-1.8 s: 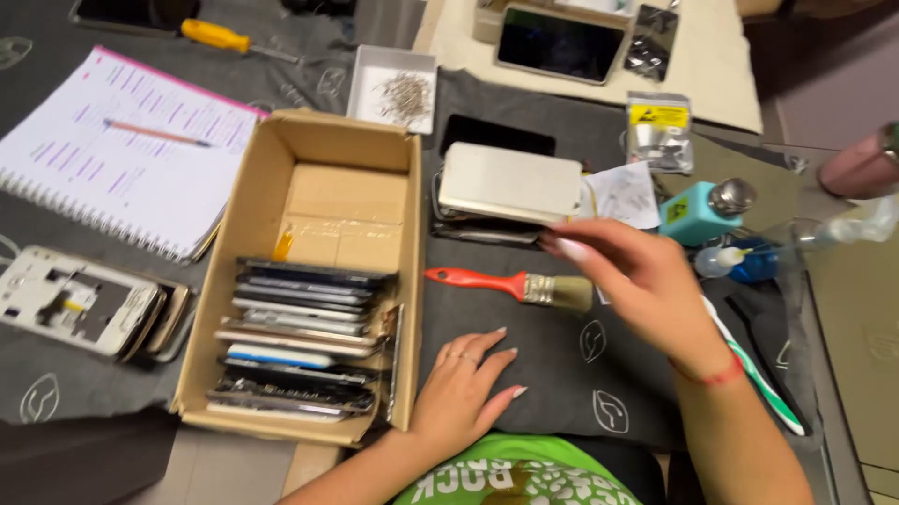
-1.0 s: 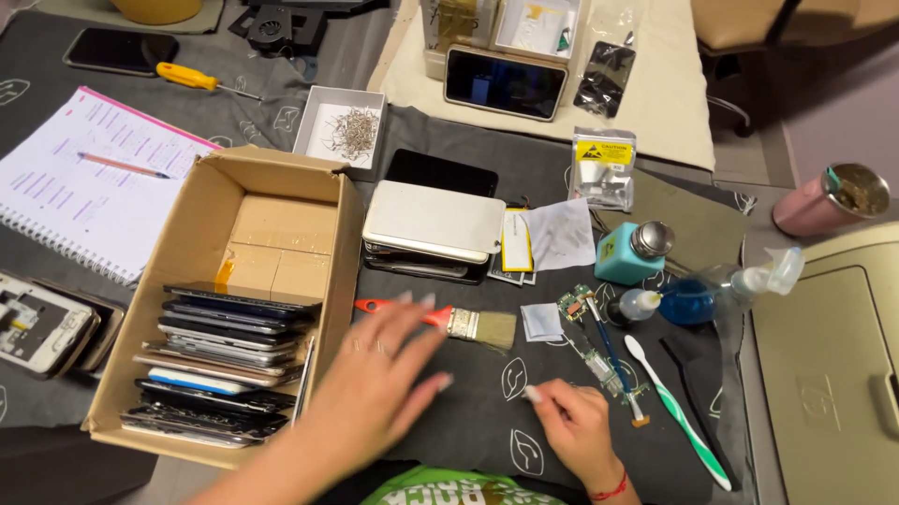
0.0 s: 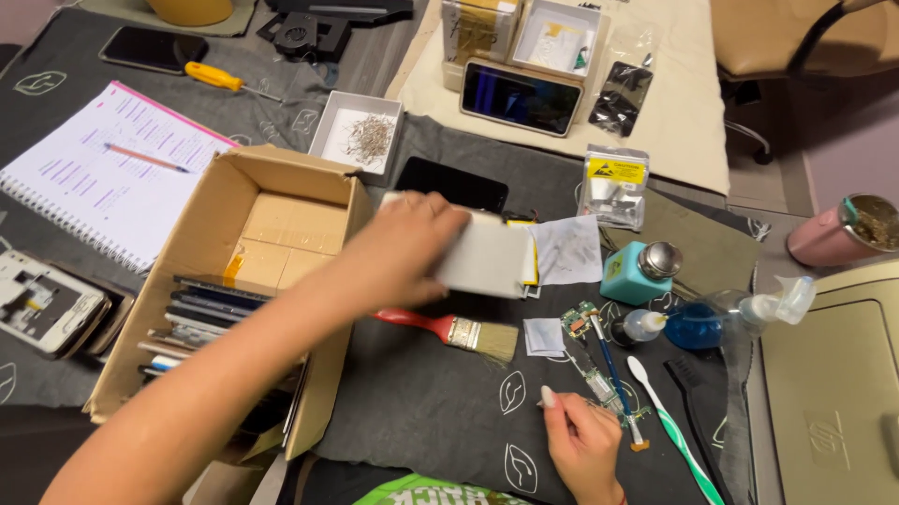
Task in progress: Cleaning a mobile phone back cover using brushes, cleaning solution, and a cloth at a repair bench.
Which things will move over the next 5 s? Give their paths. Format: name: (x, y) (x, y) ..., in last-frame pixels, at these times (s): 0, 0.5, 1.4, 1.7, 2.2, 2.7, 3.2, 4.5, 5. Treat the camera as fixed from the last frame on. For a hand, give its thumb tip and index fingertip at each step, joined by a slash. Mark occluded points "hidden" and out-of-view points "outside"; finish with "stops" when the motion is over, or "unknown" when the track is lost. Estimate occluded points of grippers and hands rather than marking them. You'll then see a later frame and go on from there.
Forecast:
white and silver phone back cover: (461, 252) (475, 419) (445, 409) (432, 382) (442, 383) (445, 379) (452, 377) (455, 382) (436, 384)
red-handled paintbrush: (441, 328) (441, 328) (428, 330) (613, 372) (534, 394) (498, 421) (472, 455) (486, 487) (513, 387)
left hand: (438, 290)/(459, 230) (456, 455)/(473, 378) (418, 444)/(411, 367) (423, 432)/(389, 361) (427, 453)/(400, 374) (427, 449)/(403, 376) (426, 450)/(406, 376) (423, 479)/(410, 379) (426, 450)/(401, 370)
right hand: (548, 395)/(550, 419) (585, 397)/(566, 435) (445, 354)/(443, 319) (518, 368)/(532, 330) (473, 361)/(484, 377) (440, 409)/(446, 394) (412, 448)/(420, 430) (421, 465)/(435, 469) (460, 357)/(473, 342)

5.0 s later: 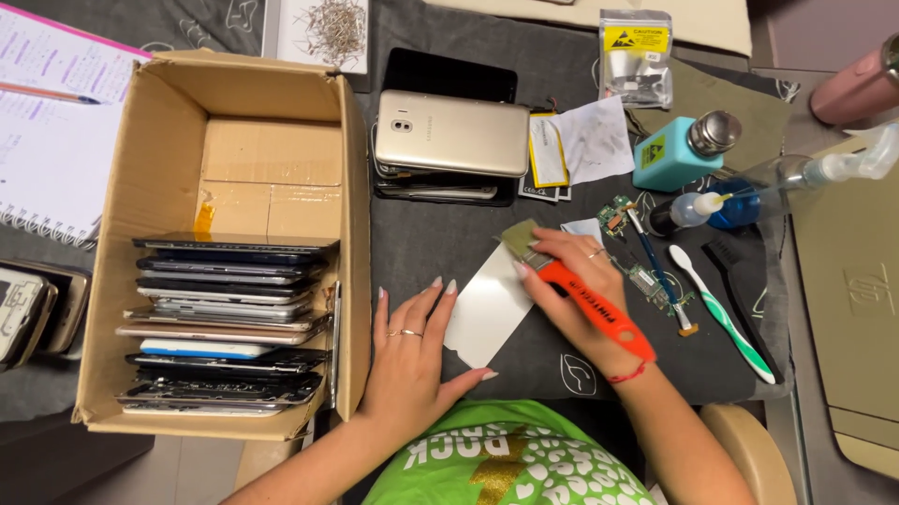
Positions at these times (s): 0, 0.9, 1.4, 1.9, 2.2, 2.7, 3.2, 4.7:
white and silver phone back cover: (494, 303) (500, 293) (500, 294) (508, 294) (495, 277) (505, 287) (500, 280) (503, 278)
red-handled paintbrush: (577, 290) (558, 334) (601, 335) (605, 375) (680, 377) (684, 371) (643, 307) (633, 367)
left hand: (493, 371)/(453, 295) (490, 365)/(453, 297) (490, 367)/(454, 299) (487, 362)/(466, 308) (459, 347)/(455, 328) (464, 355)/(472, 349) (501, 405)/(507, 371) (478, 404)/(501, 379)
right hand: (522, 269)/(533, 251) (524, 300)/(536, 296) (541, 323)/(544, 313) (534, 351)/(540, 344) (617, 317)/(616, 317) (629, 312)/(629, 312) (586, 283)/(591, 254) (548, 364)/(557, 367)

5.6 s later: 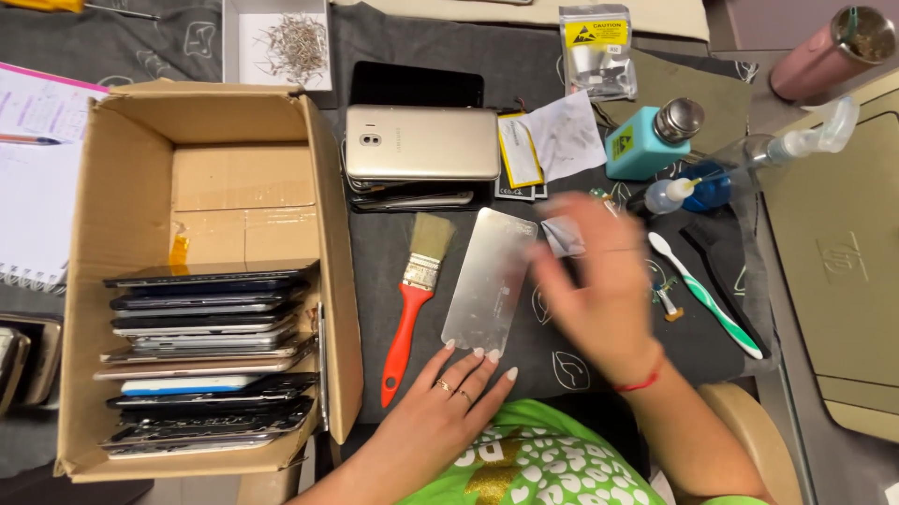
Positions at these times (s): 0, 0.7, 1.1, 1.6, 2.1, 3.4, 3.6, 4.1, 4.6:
small needle-tip dispenser bottle: (659, 198) (634, 242) (560, 321) (548, 317) (546, 317) (597, 313) (588, 322) (606, 298) (569, 312)
right hand: (533, 244)/(547, 212) (607, 254)/(639, 224) (555, 338)/(556, 306) (538, 320)/(547, 310) (533, 319)/(544, 310) (583, 310)/(591, 307) (572, 323)/(583, 314) (601, 289)/(601, 286) (556, 312)/(567, 308)

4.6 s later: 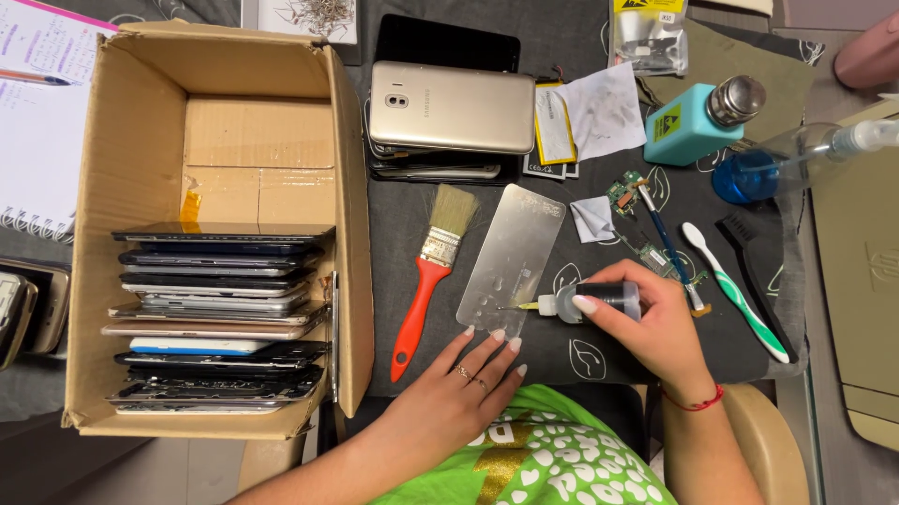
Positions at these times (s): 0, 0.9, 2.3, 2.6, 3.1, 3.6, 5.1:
small needle-tip dispenser bottle: (593, 302) (611, 277) (716, 177) (707, 176) stops
thin blue double-ended brush: (669, 245) (669, 245) (669, 245) (669, 245) (669, 245) (674, 238) (584, 288)
right hand: (579, 301)/(591, 297) (600, 270)/(607, 271) (691, 187)/(730, 172) (721, 202)/(759, 185) (684, 270)/(693, 269) (683, 264)/(692, 277) (541, 286)/(545, 288)

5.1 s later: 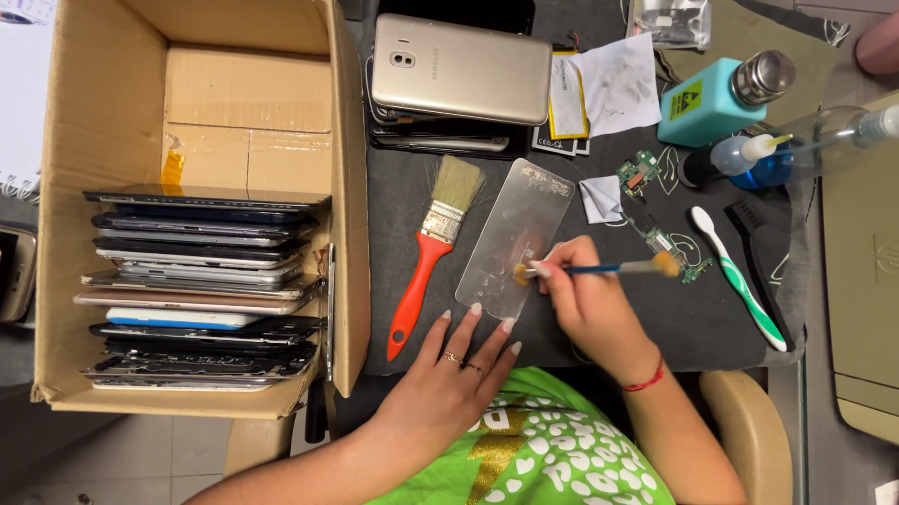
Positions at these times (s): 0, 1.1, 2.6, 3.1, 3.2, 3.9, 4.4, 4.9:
thin blue double-ended brush: (597, 269) (567, 308) (591, 214) (539, 242) (560, 196) (557, 172) (514, 259) (516, 276)
left hand: (484, 383)/(514, 350) (480, 389)/(517, 356) (474, 385)/(514, 341) (464, 389)/(513, 343) (463, 387)/(512, 343) (457, 387)/(513, 343) (464, 390)/(513, 342) (479, 379)/(514, 340)
right hand: (546, 266)/(550, 269) (523, 309)/(526, 313) (540, 216)/(549, 224) (499, 248)/(507, 253) (515, 206)/(519, 212) (508, 180)/(536, 216) (467, 271)/(497, 289) (465, 284)/(499, 301)

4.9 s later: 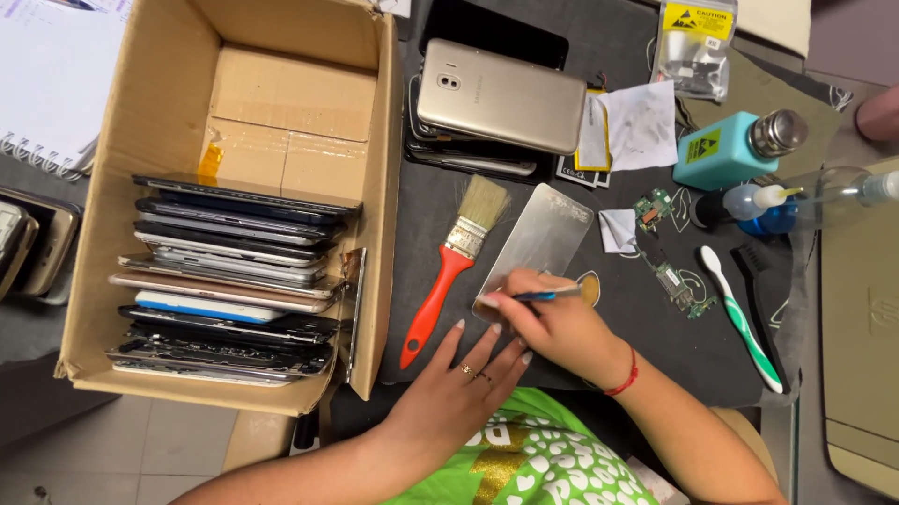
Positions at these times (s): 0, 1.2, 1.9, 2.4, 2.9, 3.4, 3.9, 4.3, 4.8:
thin blue double-ended brush: (541, 296) (536, 294) (553, 274) (537, 253) (532, 246) (557, 252) (578, 257) (587, 251) (529, 219)
right hand: (490, 299)/(521, 319) (497, 303)/(519, 317) (509, 286)/(521, 306) (500, 271)/(524, 301) (494, 255)/(516, 275) (515, 266)/(514, 286) (541, 277)/(557, 297) (548, 271)/(540, 278) (496, 237)/(517, 250)

